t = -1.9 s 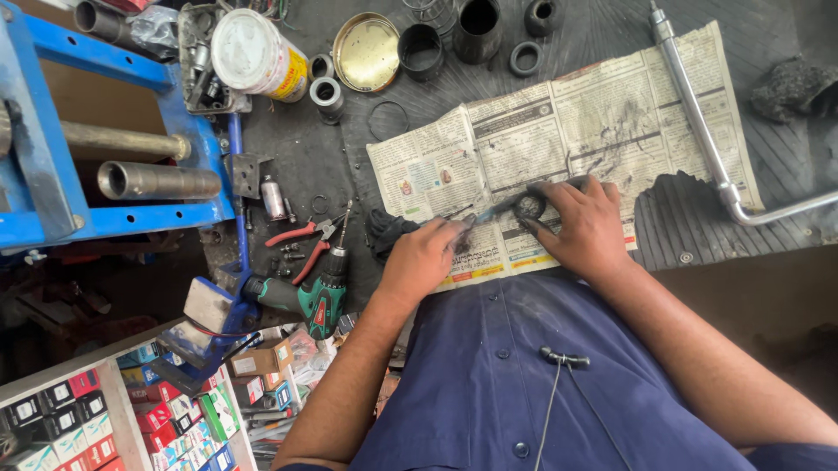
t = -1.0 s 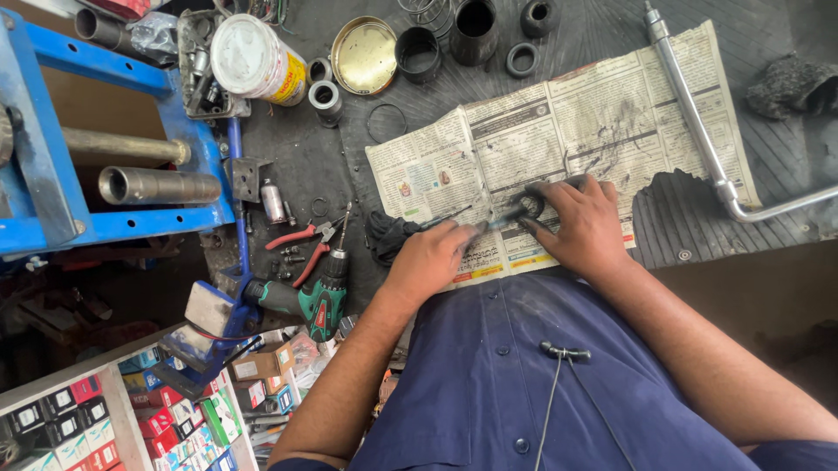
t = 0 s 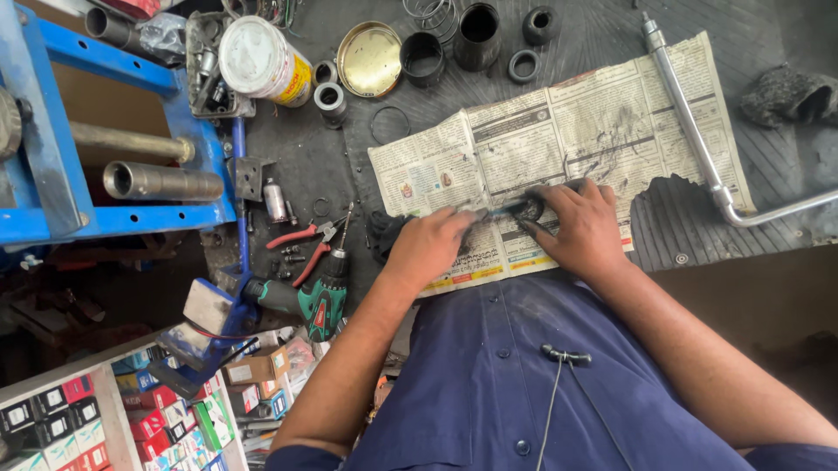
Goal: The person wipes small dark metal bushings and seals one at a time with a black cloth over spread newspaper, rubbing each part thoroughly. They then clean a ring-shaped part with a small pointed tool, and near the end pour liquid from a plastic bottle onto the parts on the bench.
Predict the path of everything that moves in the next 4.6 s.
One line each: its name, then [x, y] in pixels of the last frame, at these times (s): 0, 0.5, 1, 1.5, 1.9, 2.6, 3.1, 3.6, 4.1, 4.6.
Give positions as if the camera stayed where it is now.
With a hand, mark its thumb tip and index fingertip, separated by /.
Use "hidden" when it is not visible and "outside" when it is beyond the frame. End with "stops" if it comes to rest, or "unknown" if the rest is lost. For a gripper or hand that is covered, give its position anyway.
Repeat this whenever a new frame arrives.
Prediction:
blue toothbrush: [482, 215] [483, 216] [473, 231] [479, 224] [477, 222] [481, 233] [485, 232] [486, 236] [494, 223] [495, 228]
left hand: [457, 232]/[474, 219] [458, 234]/[475, 220] [456, 251]/[462, 231] [463, 243]/[470, 227] [460, 240]/[468, 224] [461, 249]/[473, 234] [464, 251]/[477, 233] [466, 252]/[476, 235] [477, 242]/[485, 223] [474, 249]/[484, 231]
right hand: [527, 225]/[533, 192] [528, 225]/[532, 193] [547, 226]/[532, 187] [533, 226]/[534, 179] [531, 227]/[535, 179] [535, 225]/[534, 183] [534, 225]/[535, 174] [534, 223]/[538, 176] [534, 222]/[543, 174] [534, 220]/[546, 176]

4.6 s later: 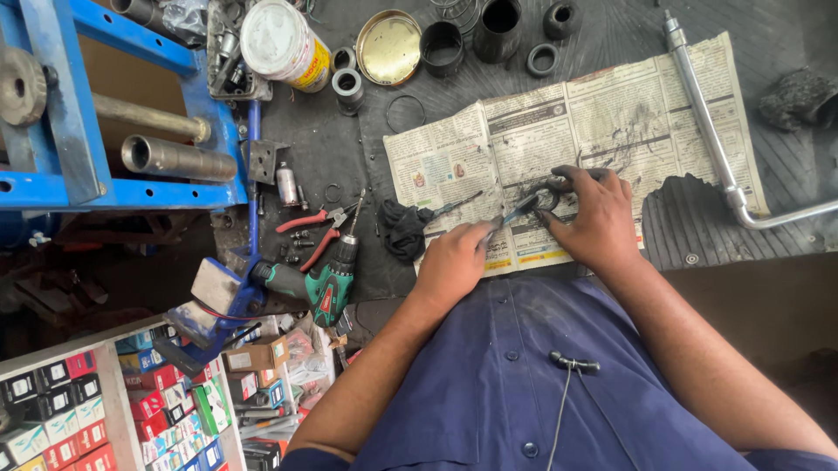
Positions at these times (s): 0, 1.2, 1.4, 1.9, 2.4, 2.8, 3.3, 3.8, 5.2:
blue toothbrush: [505, 220] [491, 234] [472, 227] stops
clear plastic bottle with green label: hidden hidden hidden hidden hidden hidden [335, 425] [270, 178] outside
left hand: [483, 241]/[494, 224] [476, 255]/[483, 238] [472, 266]/[472, 235] [421, 350]/[420, 334] [418, 449]/[416, 432] outside/[410, 458] [351, 400]/[375, 366] [266, 181]/[242, 165] [387, 3]/outside
right hand: [544, 215]/[558, 171] [546, 214]/[558, 180] [551, 214]/[560, 186] [542, 278]/[546, 273] [409, 308]/[408, 275] [391, 279]/[379, 260] [410, 397]/[382, 392] [491, 268]/[486, 238] [563, 236]/[567, 220]

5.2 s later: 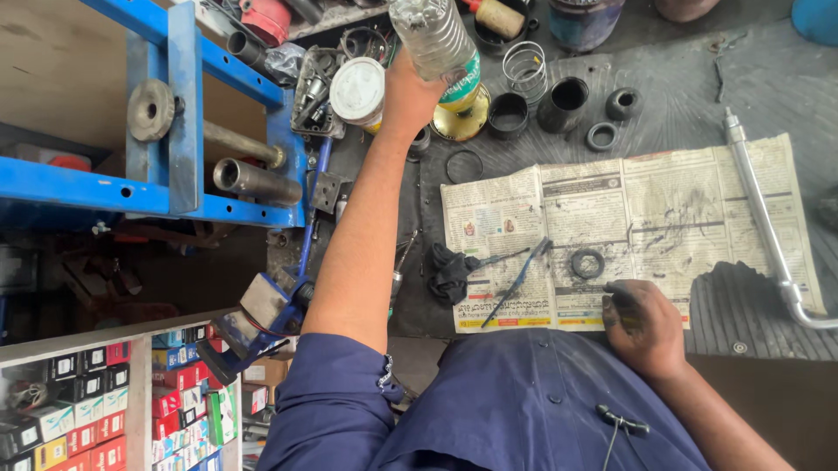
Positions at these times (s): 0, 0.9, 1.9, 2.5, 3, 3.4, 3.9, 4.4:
clear plastic bottle with green label: [440, 47] [447, 51] [436, 54] [423, 42] [421, 41] [419, 45] [403, 50] [346, 113]
left hand: [464, 71]/[437, 38] [453, 68]/[440, 41] [456, 71]/[435, 41] [444, 59]/[417, 21] [451, 59]/[417, 24] [444, 61]/[416, 25] [433, 64]/[400, 36] [331, 108]/[349, 95]

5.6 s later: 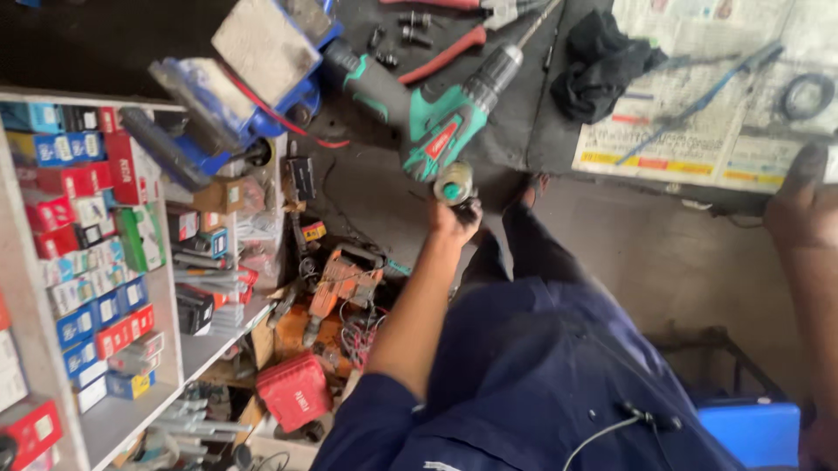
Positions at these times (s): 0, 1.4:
left hand: [448, 172]/[469, 177] [543, 235]/[538, 219]
right hand: [803, 149]/[804, 136] [793, 142]/outside

